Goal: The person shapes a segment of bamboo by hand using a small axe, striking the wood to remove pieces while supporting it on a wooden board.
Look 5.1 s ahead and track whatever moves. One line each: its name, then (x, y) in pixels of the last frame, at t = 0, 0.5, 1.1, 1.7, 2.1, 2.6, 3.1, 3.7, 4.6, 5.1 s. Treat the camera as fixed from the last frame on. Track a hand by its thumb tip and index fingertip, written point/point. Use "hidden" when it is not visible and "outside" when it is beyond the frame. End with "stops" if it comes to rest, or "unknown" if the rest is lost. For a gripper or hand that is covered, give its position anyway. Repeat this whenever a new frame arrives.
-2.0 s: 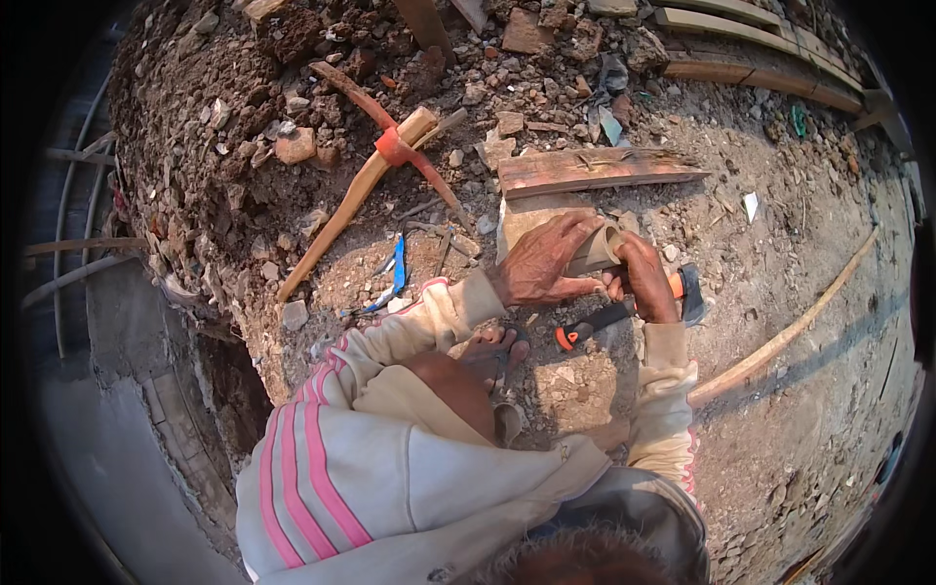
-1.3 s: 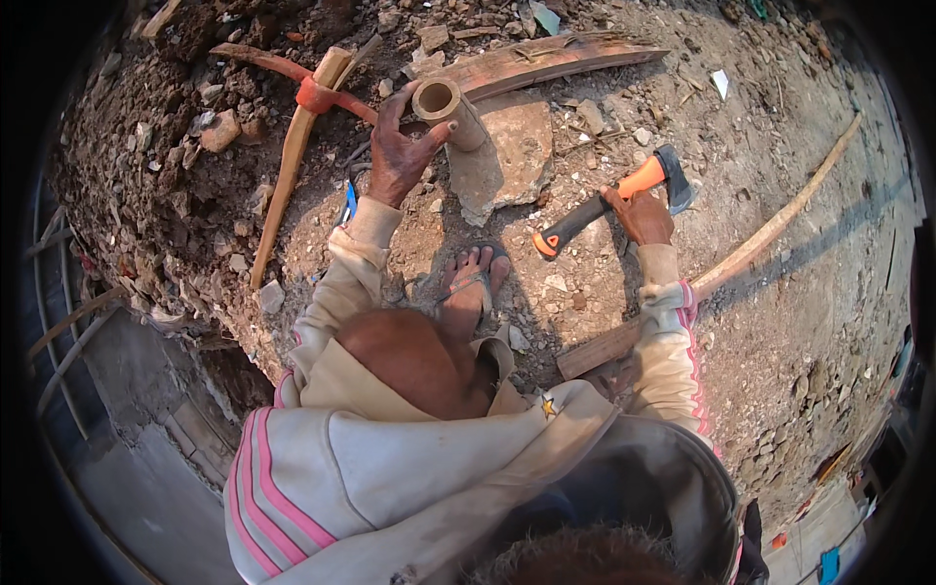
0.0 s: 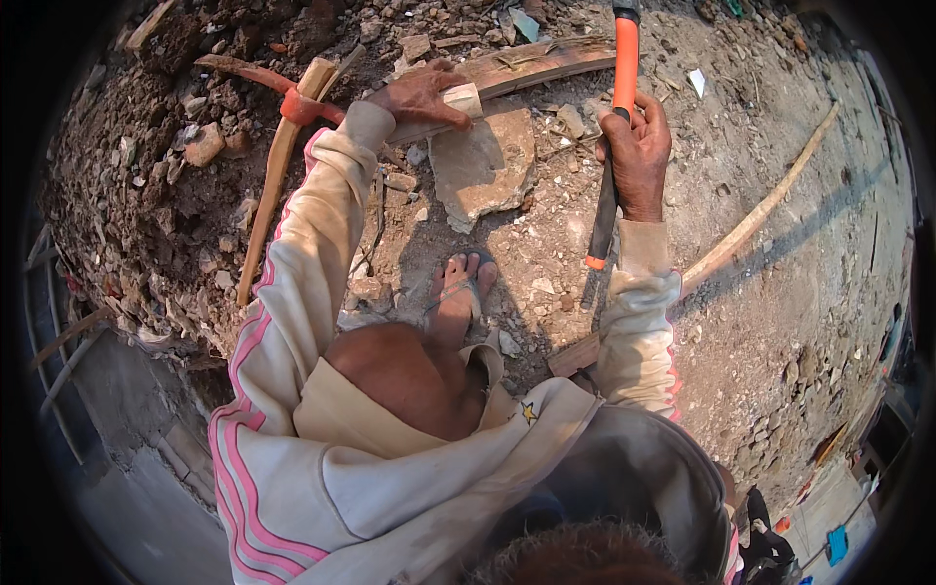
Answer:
small axe with orange and black handle: (622, 111) (678, 130) (690, 136) (581, 147) (566, 159) (561, 154) (575, 160) (561, 149) (762, 207) (589, 173)
bamboo segment: (453, 104) (463, 133) (455, 128) (485, 99) (478, 96) (476, 94) (486, 95) (473, 83) (481, 92) (485, 98)
weathered reddish wooden board: (526, 67) (563, 119) (568, 124) (537, 119) stops
left hand: (461, 129)/(463, 80) (458, 156)/(470, 107) (463, 129)/(466, 88) (490, 124)/(471, 77) (481, 117)/(466, 77) (482, 119)/(462, 74) (492, 120)/(470, 73) (480, 137)/(463, 92) (322, 84)/(309, 74) (338, 85)/(331, 71)
right hand: (602, 114)/(618, 97) (658, 121)/(676, 108) (680, 137)/(680, 112) (552, 150)/(558, 136) (534, 167)/(544, 148) (531, 163)/(539, 151) (536, 176)/(543, 168) (529, 172)/(539, 173) (667, 162)/(673, 200) (559, 186)/(569, 193)

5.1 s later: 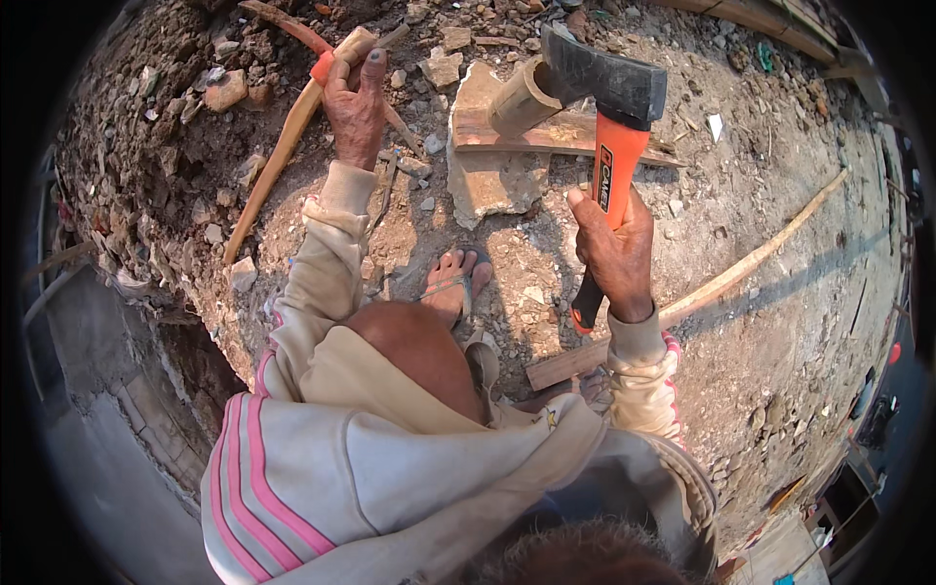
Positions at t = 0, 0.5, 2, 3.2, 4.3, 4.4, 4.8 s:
small axe with orange and black handle: (611, 190) (589, 190) (787, 230) (557, 187) (607, 185) (597, 183) (604, 171)
bamboo segment: (524, 99) (509, 122) hidden (506, 107) (496, 118) (481, 115) (488, 138)
split bamboo half: hidden hidden hidden hidden (523, 131) (517, 143) (526, 167)
left hand: (379, 55)/(373, 41) (381, 51)/(376, 39) (379, 57)/(380, 48) (495, 100)/(493, 87) (458, 88)/(460, 92) (458, 94)/(460, 97) (481, 117)/(483, 106)
right hand: (577, 197)/(586, 206) (553, 206)/(564, 209) (758, 180)/(749, 204) (506, 207)/(522, 206) (585, 191)/(605, 185) (575, 187)/(602, 180) (507, 169)/(534, 139)

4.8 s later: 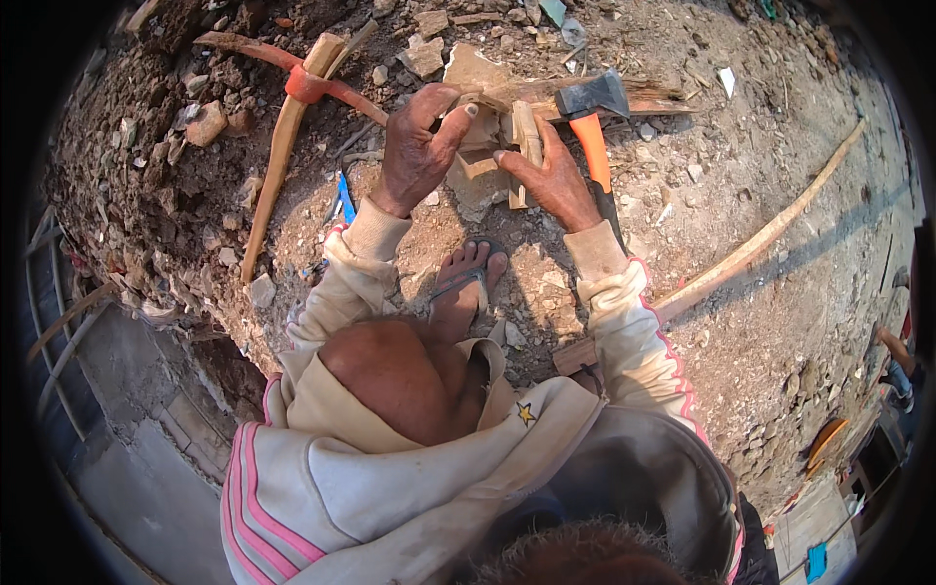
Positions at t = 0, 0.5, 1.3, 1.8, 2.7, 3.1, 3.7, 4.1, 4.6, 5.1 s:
small axe with orange and black handle: (600, 173) (600, 173) (598, 175) (595, 183) (494, 203) (481, 193) (483, 186) (546, 165) (535, 177) (537, 180)
bamboo segment: (475, 129) (448, 106) (497, 102) (505, 149) (424, 148) (416, 142) (414, 138) (427, 99) (465, 144) (471, 148)
split bamboo half: (524, 151) (543, 194) stops
left hand: (462, 108)/(463, 95) (391, 89)/(408, 77) (476, 100)/(466, 80) (492, 180)/(466, 155) (413, 148)/(420, 153) (406, 143)/(412, 151) (403, 138)/(406, 147) (397, 128)/(404, 103) (431, 172)/(440, 129) (463, 173)/(462, 149)
right hand: (503, 156)/(529, 117) (527, 162)/(545, 135) (575, 158)/(575, 156) (566, 166)/(573, 159) (510, 184)/(517, 155) (503, 177)/(513, 150) (498, 168)/(514, 149) (538, 141)/(545, 132) (528, 160)/(539, 146) (525, 157)/(536, 147)

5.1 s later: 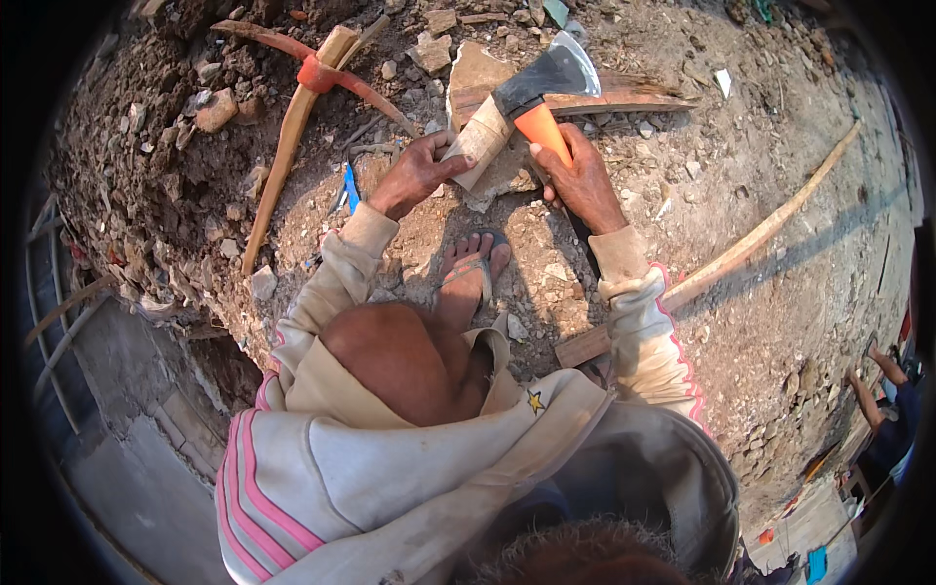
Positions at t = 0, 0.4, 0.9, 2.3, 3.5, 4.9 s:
small axe with orange and black handle: (553, 149) (634, 94) (556, 118) (566, 121) (604, 138) (607, 146)
bamboo segment: (480, 139) (475, 72) (487, 76) (482, 70) (515, 36) (498, 146)
left hand: (472, 162)/(470, 141) (480, 105)/(479, 77) (483, 104)/(488, 75) (472, 91)/(454, 63) (421, 66)/(420, 54) (496, 133)/(505, 125)
right hand: (533, 147)/(543, 138) (614, 64)/(608, 53) (531, 109)/(538, 103) (533, 117)/(538, 108) (556, 115)/(568, 134) (588, 133)/(611, 123)

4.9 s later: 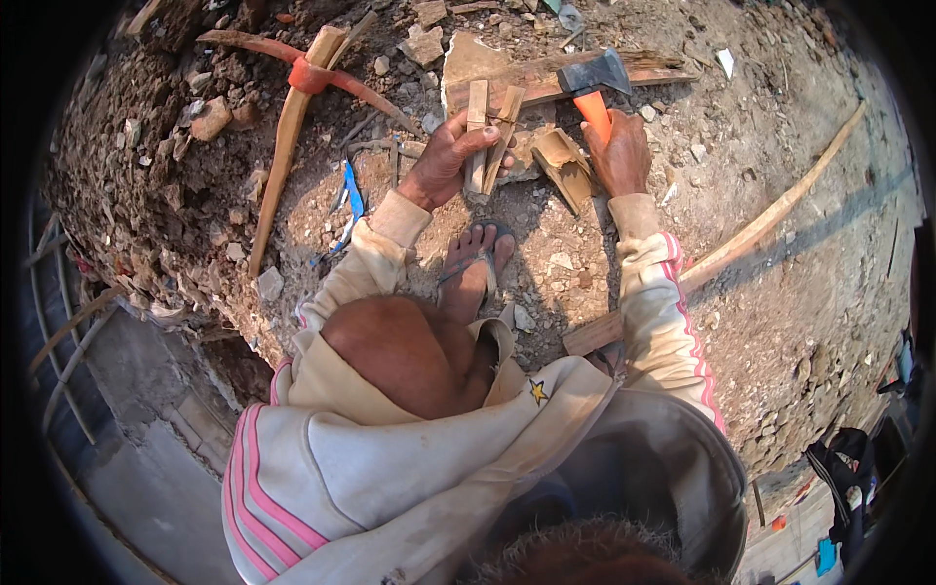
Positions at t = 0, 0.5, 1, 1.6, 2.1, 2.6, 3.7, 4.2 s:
small axe with orange and black handle: (601, 132) (603, 166) (603, 166) (603, 166) (603, 166) (603, 166) (602, 144) (587, 123)
bamboo segment: (491, 137) (489, 118) (476, 121) (530, 129) (542, 215) (600, 142) (456, 71) (459, 71)
narrow split bamboo strip: (475, 135) (476, 119) (458, 122) (444, 115) (425, 123) (542, 216) (565, 251) (565, 251)
left hand: (488, 125)/(498, 116) (494, 147)/(486, 113) (480, 124)/(477, 95) (432, 100)/(458, 82) (407, 94)/(449, 85) (537, 213)/(551, 196) (438, 66)/(429, 62) (445, 63)/(434, 66)
right hand: (584, 119)/(607, 107) (501, 138)/(521, 154) (529, 74)/(545, 71) (542, 111)/(535, 113) (536, 192)/(532, 193) (600, 124)/(597, 118) (588, 148)/(606, 126) (563, 118)/(572, 118)

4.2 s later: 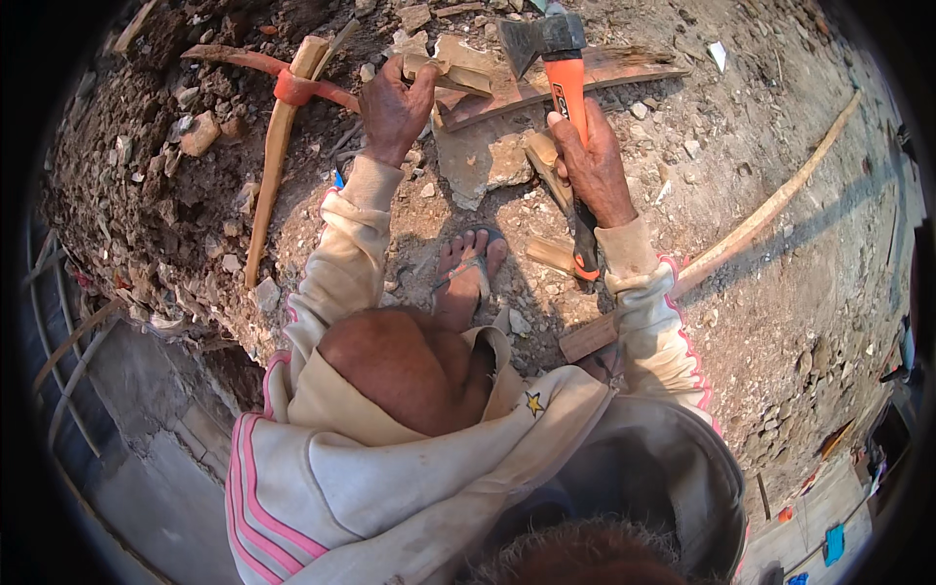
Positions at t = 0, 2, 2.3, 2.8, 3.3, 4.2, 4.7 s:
small axe with orange and black handle: (572, 129) (558, 66) (547, 84) (614, 17) (624, 34) (575, 104) (580, 100)
bamboo segment: (446, 75) (468, 68) (467, 66) (473, 73) (471, 71) (474, 59) (471, 58)
left hand: (432, 68)/(421, 70) (471, 84)/(454, 56) (466, 85)/(450, 57) (463, 80)/(449, 49) (462, 79)/(449, 48) (478, 78)/(460, 46) (469, 69)/(453, 40)
right hand: (553, 120)/(562, 119) (541, 89)/(558, 84) (513, 100)/(535, 93) (540, 90)/(562, 71) (556, 82)/(565, 79) (528, 122)/(546, 119) (528, 114)/(539, 111)

